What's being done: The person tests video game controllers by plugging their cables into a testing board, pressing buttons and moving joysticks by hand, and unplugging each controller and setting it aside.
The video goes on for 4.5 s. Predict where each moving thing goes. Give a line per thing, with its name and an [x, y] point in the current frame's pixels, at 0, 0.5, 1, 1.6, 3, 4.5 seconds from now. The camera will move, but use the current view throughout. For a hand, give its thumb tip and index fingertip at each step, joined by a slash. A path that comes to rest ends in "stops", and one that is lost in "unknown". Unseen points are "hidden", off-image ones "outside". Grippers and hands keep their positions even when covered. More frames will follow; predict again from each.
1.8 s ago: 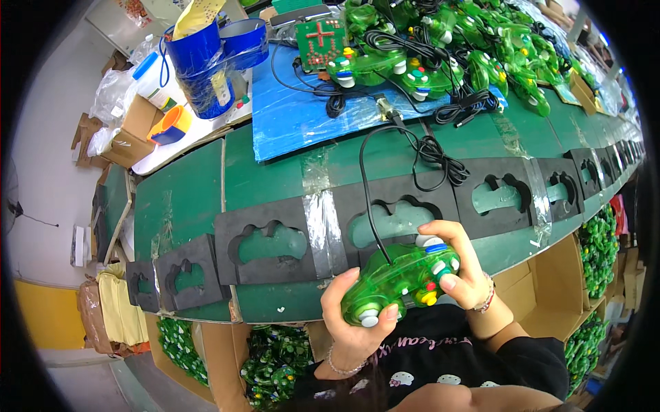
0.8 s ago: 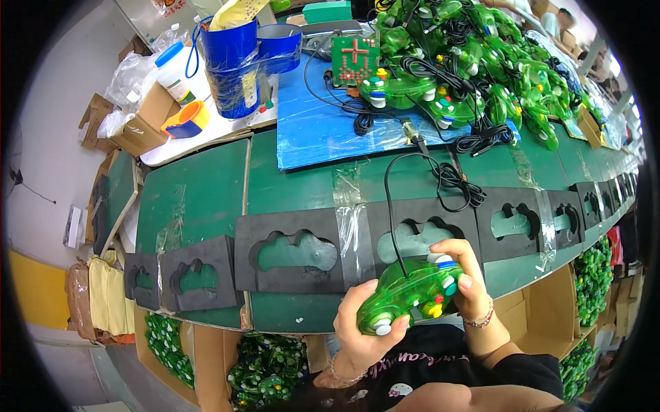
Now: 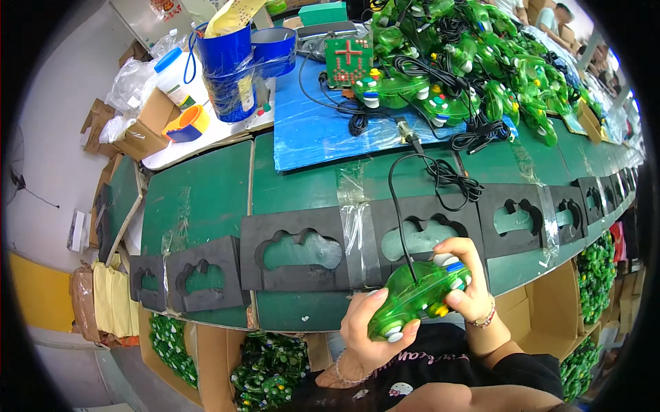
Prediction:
translucent green wired game controller: [417, 294] [416, 296] [412, 295] [418, 294] [395, 288] [396, 284]
left hand: [418, 319]/[378, 292] [419, 325]/[375, 301] [414, 321]/[364, 290] [419, 319]/[385, 305] [368, 305]/[346, 261] [398, 317]/[353, 266]
right hand: [443, 295]/[438, 249] [433, 309]/[428, 251] [430, 310]/[427, 248] [422, 313]/[428, 237] [418, 319]/[425, 247] [419, 311]/[429, 241]

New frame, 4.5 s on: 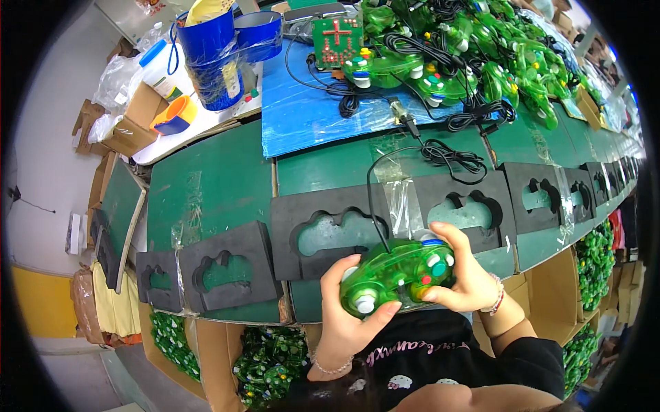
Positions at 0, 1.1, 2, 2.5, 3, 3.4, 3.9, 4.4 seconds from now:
translucent green wired game controller: [397, 274] [413, 265] [510, 307] hidden hidden hidden hidden hidden
left hand: [400, 310]/[349, 256] [404, 285]/[368, 244] [486, 386]/[492, 365] [483, 386]/[483, 372] [480, 353]/[479, 349] [446, 383]/[440, 384] [457, 409]/[459, 406] outside
right hand: [422, 303]/[431, 226] [421, 168]/[433, 166] [512, 304]/[522, 296] [482, 289]/[484, 288] [487, 320]/[482, 318] [503, 268]/[495, 247] [495, 110]/[478, 96] unknown

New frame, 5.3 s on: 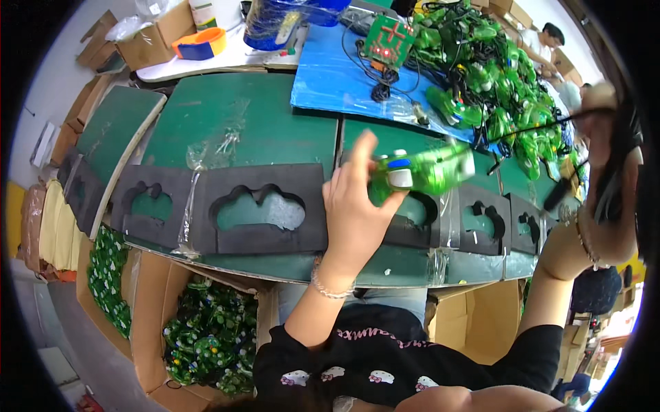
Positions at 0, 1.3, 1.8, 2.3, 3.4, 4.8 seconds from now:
translucent green wired game controller: [421, 171] [413, 200] [359, 262] [371, 264] [387, 260] [408, 236]
left hand: [405, 193]/[370, 146] [415, 251]/[440, 209] [259, 257]/[320, 205] [297, 258]/[348, 223] [318, 260]/[360, 218] [372, 250]/[359, 218]
right hand: [623, 160]/[582, 86] [555, 329]/[559, 319] [441, 144]/[438, 155] [428, 141]/[429, 153] [417, 132]/[413, 149] [435, 251]/[431, 214]

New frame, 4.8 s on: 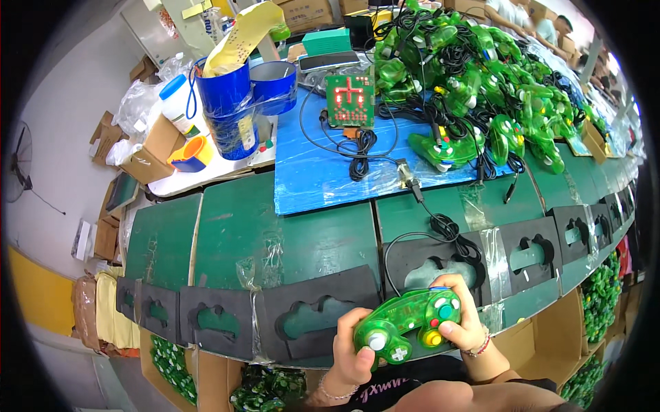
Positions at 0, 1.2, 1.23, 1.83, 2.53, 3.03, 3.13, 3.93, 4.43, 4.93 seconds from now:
translucent green wired game controller: [407, 320] [413, 326] [415, 324] [418, 322] [421, 349] [428, 347] [432, 348] [427, 333] [411, 331] [409, 324]
left hand: [367, 347]/[363, 310] [363, 358]/[360, 305] [367, 356]/[363, 303] [409, 358]/[368, 296] [420, 376]/[389, 339] [427, 378]/[412, 357] [432, 382]/[422, 359] [410, 363]/[380, 309] [382, 356]/[372, 306] [404, 345]/[372, 302]
right hand: [436, 328]/[434, 287] [441, 329]/[444, 281] [447, 327]/[446, 281] [457, 322]/[453, 290] [454, 349]/[446, 310] [435, 364]/[434, 294] [439, 365]/[436, 294] [442, 367]/[470, 305] [426, 365]/[443, 311] [427, 358]/[437, 297]

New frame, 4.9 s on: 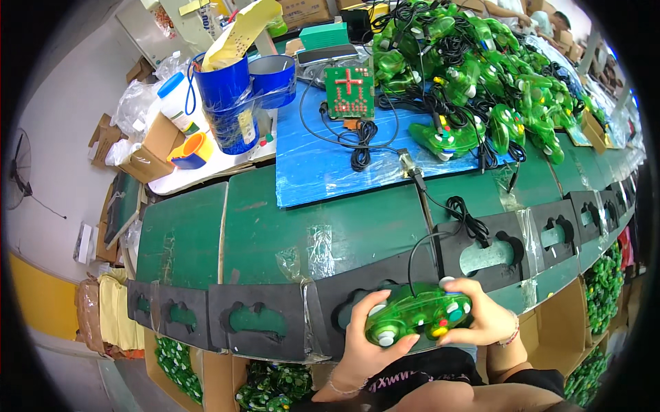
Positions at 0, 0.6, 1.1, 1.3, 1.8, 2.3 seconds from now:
translucent green wired game controller: [417, 313] [415, 314] [417, 309] [420, 314] [424, 303] [426, 300]
left hand: [412, 334]/[379, 292] [412, 330]/[377, 294] [414, 328]/[378, 296] [416, 330]/[381, 297] [419, 323]/[385, 292] [422, 321]/[389, 290]
right hand: [435, 347]/[443, 285] [433, 349]/[440, 287] [436, 345]/[442, 281] [443, 346]/[445, 280] [445, 336]/[446, 265] [451, 336]/[452, 265]

